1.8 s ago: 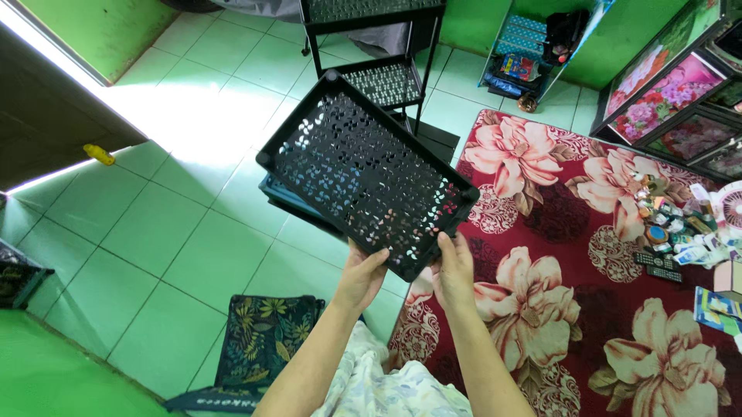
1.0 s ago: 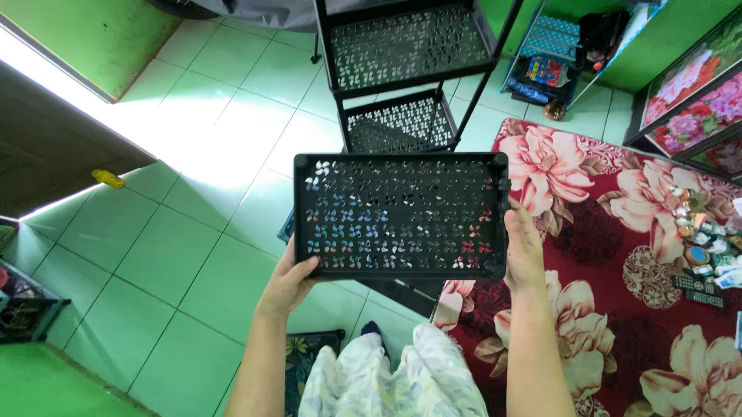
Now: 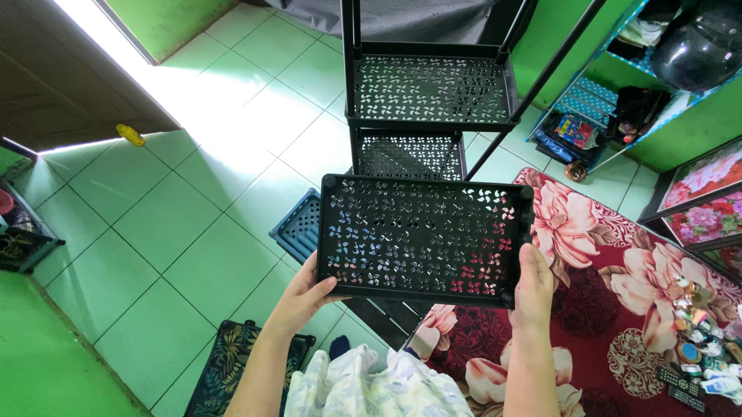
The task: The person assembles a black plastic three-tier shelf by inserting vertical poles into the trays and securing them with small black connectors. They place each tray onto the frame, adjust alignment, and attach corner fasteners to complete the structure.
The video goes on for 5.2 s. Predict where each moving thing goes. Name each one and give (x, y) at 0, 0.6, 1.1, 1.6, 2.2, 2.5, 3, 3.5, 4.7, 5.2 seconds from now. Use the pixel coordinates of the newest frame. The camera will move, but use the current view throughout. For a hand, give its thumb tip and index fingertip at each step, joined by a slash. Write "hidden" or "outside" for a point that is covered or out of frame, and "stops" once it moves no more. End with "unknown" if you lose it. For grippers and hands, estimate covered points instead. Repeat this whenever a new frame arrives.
left hand: (334, 279)/(334, 244) (330, 278)/(329, 247) (328, 279)/(329, 247) (330, 280)/(328, 249) (323, 276)/(330, 248) (322, 276)/(328, 248) (322, 278)/(328, 247) (324, 282)/(327, 247) (329, 266)/(325, 259) (328, 261)/(335, 245)
right hand: (529, 248)/(515, 241) (533, 249)/(522, 237) (533, 250)/(518, 239) (534, 249)/(518, 241) (533, 249)/(518, 242) (533, 249)/(516, 244) (533, 248)/(516, 242) (531, 249)/(516, 241) (527, 252)/(511, 244) (530, 235)/(526, 214)

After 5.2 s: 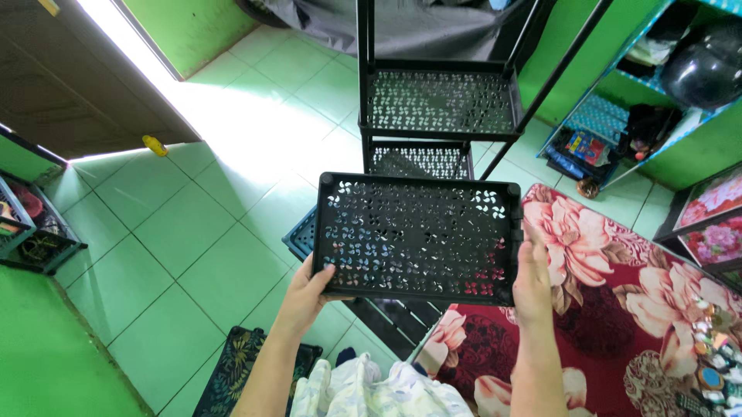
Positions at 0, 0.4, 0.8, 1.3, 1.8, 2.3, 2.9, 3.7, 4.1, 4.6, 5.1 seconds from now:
black perforated plastic tray with side hooks: (416, 239) (421, 192) (440, 197) (452, 215) (452, 220) (451, 220) (453, 222) (507, 157) outside outside outside
left hand: (331, 266)/(338, 251) (321, 227)/(334, 209) (331, 237)/(347, 223) (342, 254)/(359, 238) (342, 260)/(359, 243) (342, 262)/(360, 244) (342, 263)/(359, 244) (352, 215)/(384, 203) (350, 77)/(340, 40) (344, 16)/outside (359, 8)/outside
right hand: (529, 246)/(526, 225) (499, 240)/(500, 221) (470, 272)/(477, 249) (478, 283)/(480, 268) (471, 289)/(477, 278) (470, 291)/(477, 280) (474, 291)/(479, 281) (548, 231)/(534, 224) (634, 31)/(655, 18) outside outside

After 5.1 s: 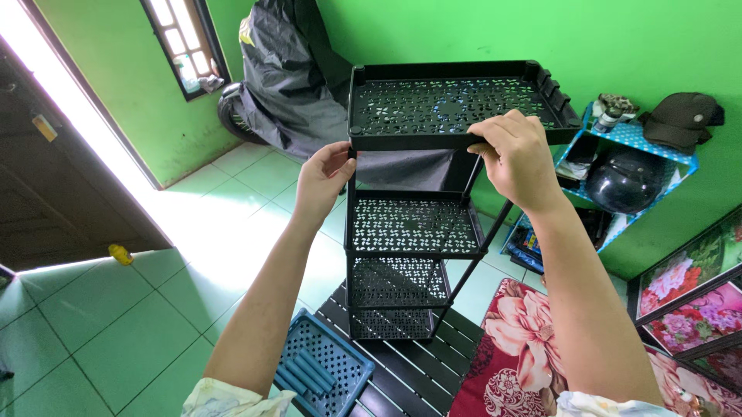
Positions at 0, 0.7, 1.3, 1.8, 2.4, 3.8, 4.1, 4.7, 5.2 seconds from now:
black perforated plastic tray with side hooks: (454, 107) (446, 114) (443, 115) (443, 116) (441, 117) stops
left hand: (353, 163)/(351, 147) (356, 165)/(355, 149) (353, 165)/(352, 151) (354, 166)/(353, 152) (364, 161)/(337, 127) (362, 144)/(358, 140) stops
right hand: (470, 146)/(472, 133) (463, 151)/(464, 137) (460, 153)/(461, 140) (462, 153)/(460, 139) (461, 155)/(459, 142) (532, 166)/(560, 137) (532, 166)/(558, 137) stops

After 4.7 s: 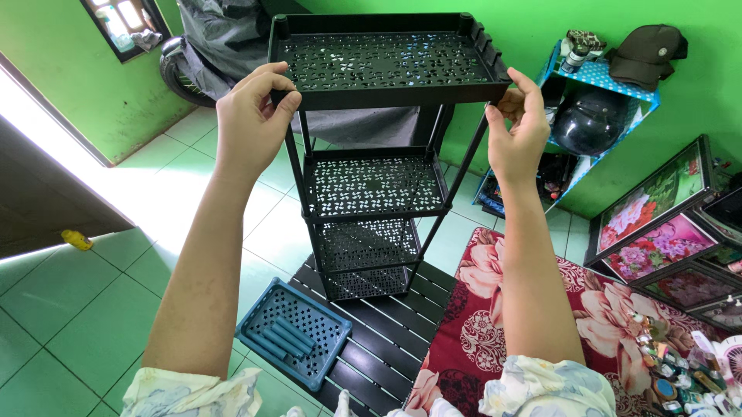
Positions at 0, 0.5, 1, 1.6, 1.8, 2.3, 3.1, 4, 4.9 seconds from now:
left hand: (298, 96)/(291, 90) (297, 95)/(289, 90) (249, 73)/(291, 101) (264, 80)/(300, 111) (262, 80)/(298, 110) (264, 81)/(297, 106) (269, 80)/(301, 105) stops
right hand: (490, 107)/(510, 73) (490, 104)/(507, 73) (532, 70)/(496, 84) (519, 64)/(476, 98) (513, 64)/(477, 94) (512, 65)/(490, 97) (512, 63)/(489, 88) (511, 65)/(496, 85) (514, 64)/(497, 86)

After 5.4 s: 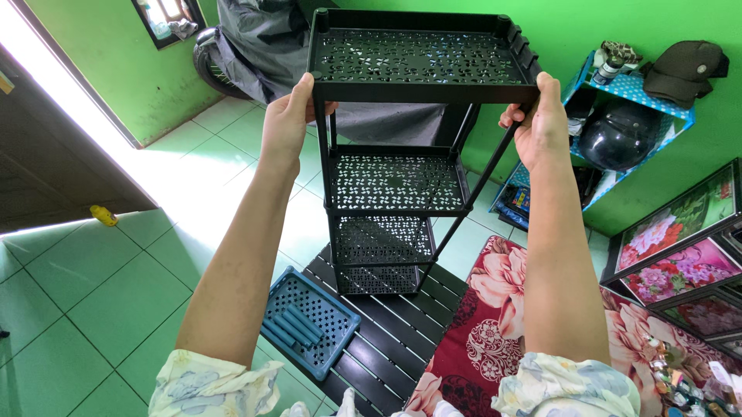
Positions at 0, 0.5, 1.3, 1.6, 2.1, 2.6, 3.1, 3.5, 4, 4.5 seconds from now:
left hand: (306, 74)/(333, 94) (305, 74)/(334, 94) (303, 80)/(330, 101) (294, 97)/(317, 104) (291, 104)/(308, 110) (300, 92)/(305, 89) (326, 68)/(324, 41) (352, 60)/(352, 40) (352, 59)/(354, 43) (354, 58)/(358, 49)
right hand: (545, 73)/(528, 95) (543, 73)/(527, 94) (543, 85)/(519, 101) (542, 105)/(564, 97) (494, 98)/(512, 82) (462, 79)/(468, 75) (331, 33)/(344, 25) (308, 60)/(313, 24) (315, 50)/(305, 20) (323, 56)/(317, 23)

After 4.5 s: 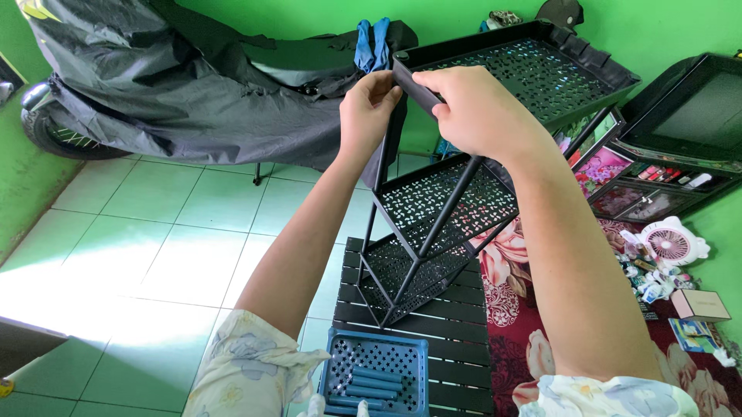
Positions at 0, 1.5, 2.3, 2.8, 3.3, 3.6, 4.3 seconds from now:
left hand: (397, 90)/(395, 78) (393, 82)/(395, 76) (428, 172)/(420, 149) (615, 192)/(613, 157) (621, 145)/(605, 100) (633, 127)/(614, 88) (635, 87)/(596, 72)
right hand: (435, 107)/(413, 70) (437, 112)/(418, 75) (657, 71)/(651, 60) (642, 126)/(640, 114) (591, 125)/(594, 104) (559, 113)/(558, 94) (509, 107)/(504, 94)

